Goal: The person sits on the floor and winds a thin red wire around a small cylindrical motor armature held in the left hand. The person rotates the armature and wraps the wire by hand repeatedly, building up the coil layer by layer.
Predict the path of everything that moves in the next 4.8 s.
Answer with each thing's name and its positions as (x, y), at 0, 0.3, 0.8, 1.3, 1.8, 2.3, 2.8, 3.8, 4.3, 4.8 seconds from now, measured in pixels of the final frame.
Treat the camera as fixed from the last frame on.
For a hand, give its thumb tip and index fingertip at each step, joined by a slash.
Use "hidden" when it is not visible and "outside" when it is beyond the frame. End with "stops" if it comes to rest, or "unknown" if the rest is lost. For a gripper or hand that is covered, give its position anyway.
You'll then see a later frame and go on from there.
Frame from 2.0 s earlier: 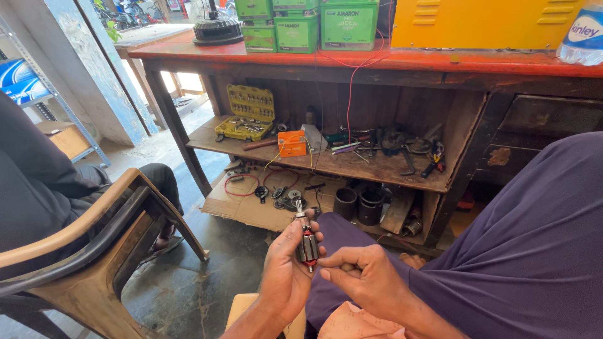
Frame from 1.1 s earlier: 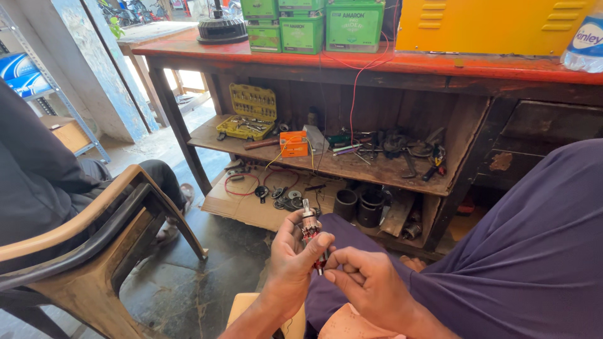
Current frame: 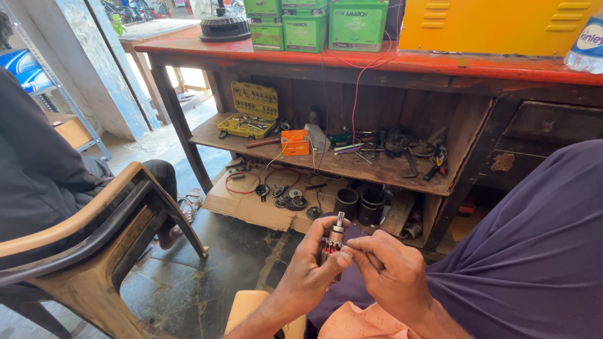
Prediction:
small cylindrical motor armature: (334, 246) (330, 248) (332, 245) (335, 244) (330, 242) (327, 240) (318, 235) (317, 232) (275, 214) (107, 218)
thin red winding wire: (345, 247) (343, 247) (346, 242) (351, 238) (346, 241) (339, 237) (336, 250) (328, 256) (340, 228) (341, 183)
left hand: (351, 255)/(345, 226) (354, 269)/(343, 221) (346, 262)/(337, 217) (331, 246)/(340, 220) (319, 234)/(332, 212) (319, 234)/(329, 210) (306, 222)/(318, 206) (307, 220)/(313, 212) (260, 200)/(267, 197) (83, 206)/(96, 210)
right hand: (347, 251)/(353, 243) (346, 251)/(355, 245) (348, 247)/(353, 241) (354, 242)/(358, 237) (354, 248)/(347, 235) (357, 248)/(344, 235) (341, 259)/(338, 246) (327, 265)/(334, 250) (367, 235)/(361, 232) (432, 175)/(430, 169)

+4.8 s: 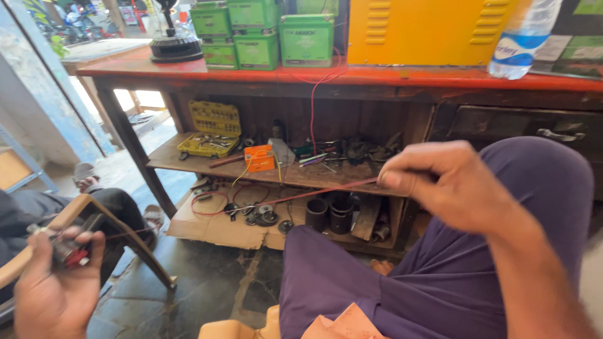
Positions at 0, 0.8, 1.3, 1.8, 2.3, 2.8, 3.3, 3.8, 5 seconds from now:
small cylindrical motor armature: (64, 249) (125, 239) (293, 219) (300, 214) (310, 211) (325, 219) (321, 221) (330, 225) (335, 222)
thin red winding wire: (306, 195) (311, 217) (314, 232) (313, 242) (315, 245) (329, 232) (325, 241) (324, 250) (350, 219)
left hand: (36, 237)/(51, 241) (106, 227)/(121, 220) (283, 197)/(295, 185) (292, 194)/(304, 182) (321, 209)/(319, 192) (319, 215)/(327, 199) (309, 208)/(324, 200) (312, 219)/(328, 205) (346, 246)/(344, 204)

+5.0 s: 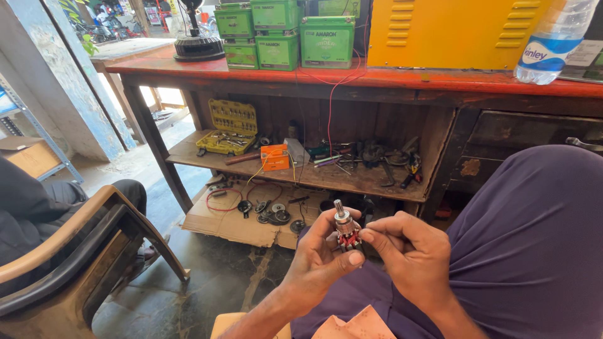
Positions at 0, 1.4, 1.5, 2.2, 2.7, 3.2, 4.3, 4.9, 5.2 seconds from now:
small cylindrical motor armature: (348, 233) (341, 234) (342, 233) (341, 233) (340, 233) (336, 244) (337, 241) (335, 241) (325, 239)
thin red winding wire: (363, 230) (359, 228) (358, 226) (359, 227) (358, 233) (355, 250) (346, 247) (349, 237) (343, 236)
left hand: (360, 257)/(356, 214) (333, 246)/(342, 207) (335, 247)/(344, 207) (342, 251)/(346, 214) (335, 249)/(346, 206) (322, 237)/(348, 220) (328, 246)/(348, 228) (325, 233)/(348, 221) (315, 228)/(337, 215)
right hand: (364, 234)/(369, 227) (367, 232)/(367, 222) (367, 230)/(369, 222) (366, 230)/(384, 249) (362, 241)/(362, 229) (351, 258)/(353, 237) (347, 257)/(354, 240) (355, 243)/(350, 239) (351, 242)/(349, 239)

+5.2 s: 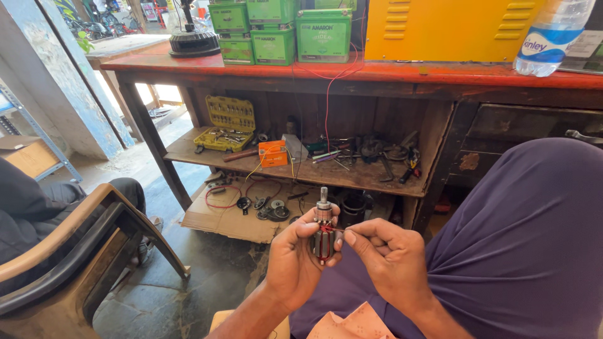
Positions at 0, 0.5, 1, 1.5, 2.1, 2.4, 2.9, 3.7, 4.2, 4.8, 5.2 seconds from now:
small cylindrical motor armature: (323, 234) (324, 234) (323, 232) (321, 226) (318, 225) (315, 221) (315, 227) (305, 228) (305, 235) (329, 239) (334, 255)
thin red winding wire: (341, 231) (336, 233) (338, 236) (336, 234) (325, 255) (325, 257) (327, 251) (323, 261) (315, 278) (323, 266) (330, 257)
left hand: (313, 222)/(335, 209) (316, 224)/(334, 211) (316, 228)/(332, 211) (309, 208)/(324, 200) (308, 206)/(318, 200) (320, 210)/(315, 200) (329, 214)/(322, 212) (287, 195)/(306, 200) (288, 196)/(307, 210) (305, 210)/(330, 222) (307, 219)/(340, 228)
right hand: (349, 237)/(347, 233) (341, 241)/(337, 226) (345, 241)/(340, 229) (340, 244)/(336, 229) (328, 262)/(332, 257) (329, 265)/(330, 258) (335, 260)/(334, 250) (332, 281)/(334, 271) (323, 290)/(325, 283) (325, 280)/(330, 271) (332, 264)/(338, 254)

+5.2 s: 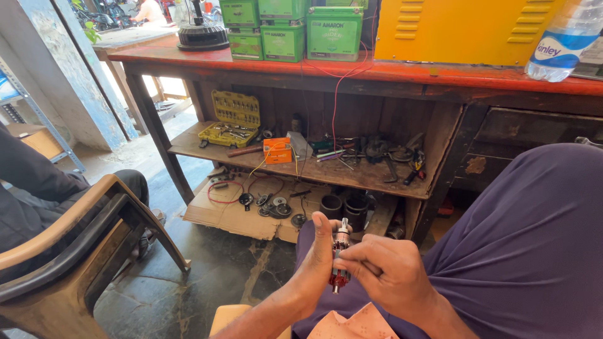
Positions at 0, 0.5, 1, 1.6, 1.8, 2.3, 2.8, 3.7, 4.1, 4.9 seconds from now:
small cylindrical motor armature: (340, 256) (344, 261) (348, 266) (339, 258) (346, 266) (347, 282) (353, 259) (354, 252) (352, 247) (338, 252)
thin red winding wire: (337, 258) (341, 247) (342, 254) (353, 261) (349, 259) (338, 255) (351, 239) (355, 236) (359, 233) (355, 249)
left hand: (314, 219)/(346, 229) (312, 212)/(355, 232) (327, 215)/(363, 241) (315, 208)/(352, 238) (329, 216)/(356, 248) (324, 227)/(363, 264) (363, 271)/(365, 233) (358, 281)/(346, 209) (355, 279)/(356, 204) (331, 250)/(354, 217)
right hand: (339, 265)/(345, 255) (345, 253)/(350, 242) (344, 258)/(354, 250) (350, 262)/(368, 255) (346, 264)/(363, 257) (337, 257)/(350, 251) (351, 241)/(361, 236) (356, 242)/(364, 232) (360, 239)/(367, 232) (366, 256)/(361, 247)

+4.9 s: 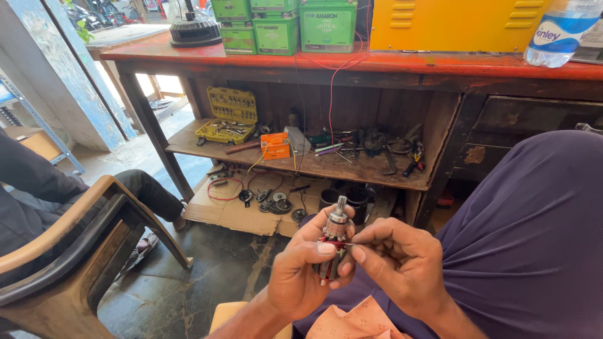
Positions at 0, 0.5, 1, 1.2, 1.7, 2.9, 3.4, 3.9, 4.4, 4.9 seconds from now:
thin red winding wire: (350, 244) (345, 249) (348, 249) (348, 249) (355, 243) (356, 231) (343, 248) (350, 239) (351, 247) (346, 244)
left hand: (325, 245)/(348, 211) (315, 242)/(340, 224) (325, 251)/(345, 224) (328, 253)/(343, 222) (329, 254)/(346, 223) (339, 247)/(351, 219) (329, 244)/(341, 211) (330, 250)/(346, 217) (333, 250)/(344, 218) (331, 243)/(341, 212)
right hand: (361, 250)/(356, 241) (356, 255)/(351, 249) (359, 251)/(358, 243) (358, 252)/(360, 244) (358, 246)/(363, 239) (359, 238)/(362, 233) (352, 254)/(346, 239) (352, 241)/(356, 232) (363, 246)/(365, 243) (354, 252)/(353, 241)

